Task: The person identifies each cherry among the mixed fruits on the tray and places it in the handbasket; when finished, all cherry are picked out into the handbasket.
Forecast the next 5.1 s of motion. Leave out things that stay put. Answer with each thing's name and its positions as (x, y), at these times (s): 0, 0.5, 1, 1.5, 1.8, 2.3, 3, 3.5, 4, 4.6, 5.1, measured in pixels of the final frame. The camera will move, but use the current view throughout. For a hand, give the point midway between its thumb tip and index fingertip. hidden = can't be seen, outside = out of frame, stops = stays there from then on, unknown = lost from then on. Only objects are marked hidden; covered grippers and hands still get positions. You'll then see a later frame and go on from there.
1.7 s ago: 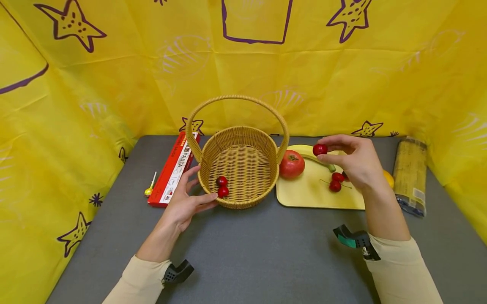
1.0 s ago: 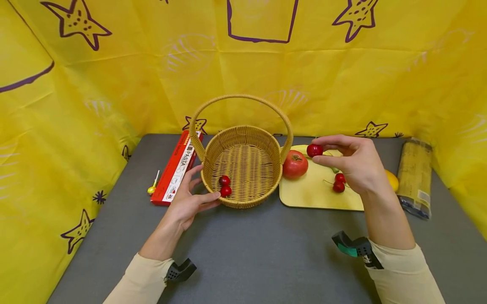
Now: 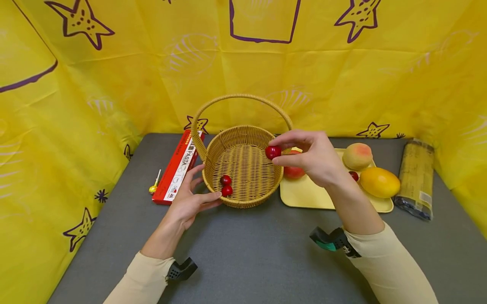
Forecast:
red cherry: (273, 152) (253, 151) (240, 148) (234, 147) (231, 145) (227, 147) (222, 158) (221, 166) (222, 170) (218, 175) (218, 175)
right hand: (269, 153) (249, 152) (236, 148) (231, 148) (227, 145) (223, 147) (218, 159) (217, 166) stops

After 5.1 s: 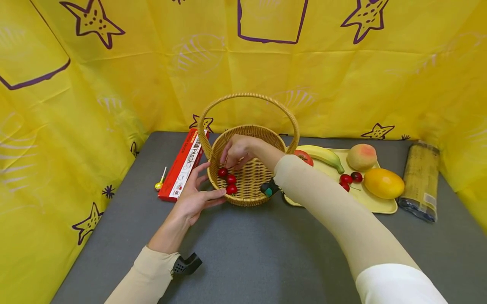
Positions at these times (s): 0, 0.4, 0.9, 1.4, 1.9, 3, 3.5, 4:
right hand: (221, 166) (225, 162) (229, 161) (238, 162) (264, 166) (316, 170) (331, 174) (341, 174)

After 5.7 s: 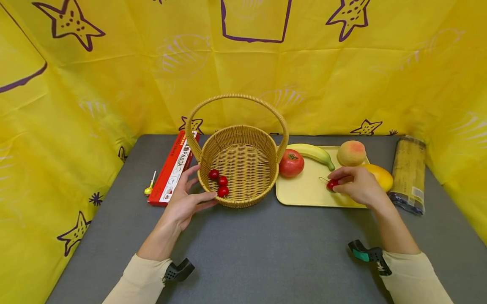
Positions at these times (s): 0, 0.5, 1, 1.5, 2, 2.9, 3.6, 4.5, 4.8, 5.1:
red cherry: (332, 185) (328, 186) (326, 188) (325, 186) (323, 185) (311, 181) (287, 174) (256, 162) (247, 157) (238, 152)
right hand: (330, 185) (326, 189) (324, 191) (323, 189) (321, 188) (309, 184) (285, 177) (253, 165) (243, 159) (234, 154)

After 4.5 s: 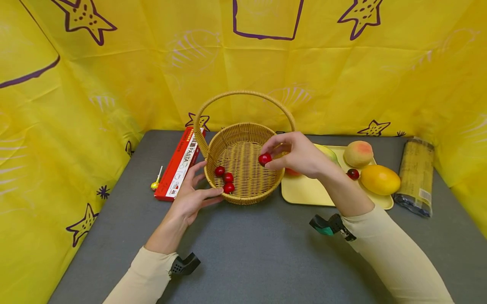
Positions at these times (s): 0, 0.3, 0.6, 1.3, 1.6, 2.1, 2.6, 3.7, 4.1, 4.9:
red cherry: (265, 159) (255, 154) (247, 149) (238, 143) (233, 144) (226, 146) (225, 149) (227, 162) (227, 166) (229, 168)
right hand: (261, 162) (251, 156) (242, 151) (234, 145) (229, 146) (223, 147) (222, 149) (225, 162) (224, 165) (224, 158)

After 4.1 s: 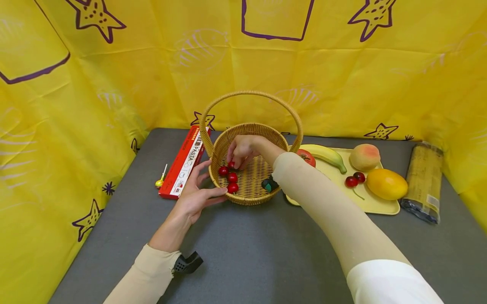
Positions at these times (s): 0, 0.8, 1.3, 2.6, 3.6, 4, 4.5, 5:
right hand: (228, 165) (229, 158) (231, 154) (266, 158) (320, 158) (339, 163) (350, 168) (351, 174)

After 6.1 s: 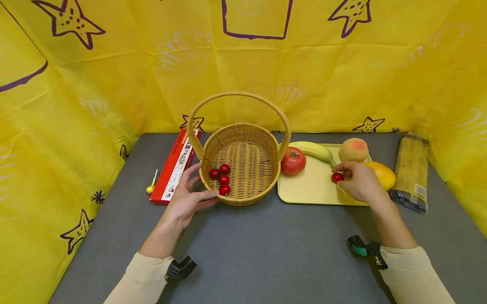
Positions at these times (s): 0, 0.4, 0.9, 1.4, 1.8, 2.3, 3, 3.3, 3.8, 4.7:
red cherry: (337, 177) (334, 180) (330, 181) (328, 181) (326, 179) (323, 176) (309, 171) (303, 170) (287, 169) (266, 166)
right hand: (334, 177) (332, 181) (329, 182) (327, 182) (325, 181) (321, 177) (307, 171) (300, 171) (284, 170) (262, 167)

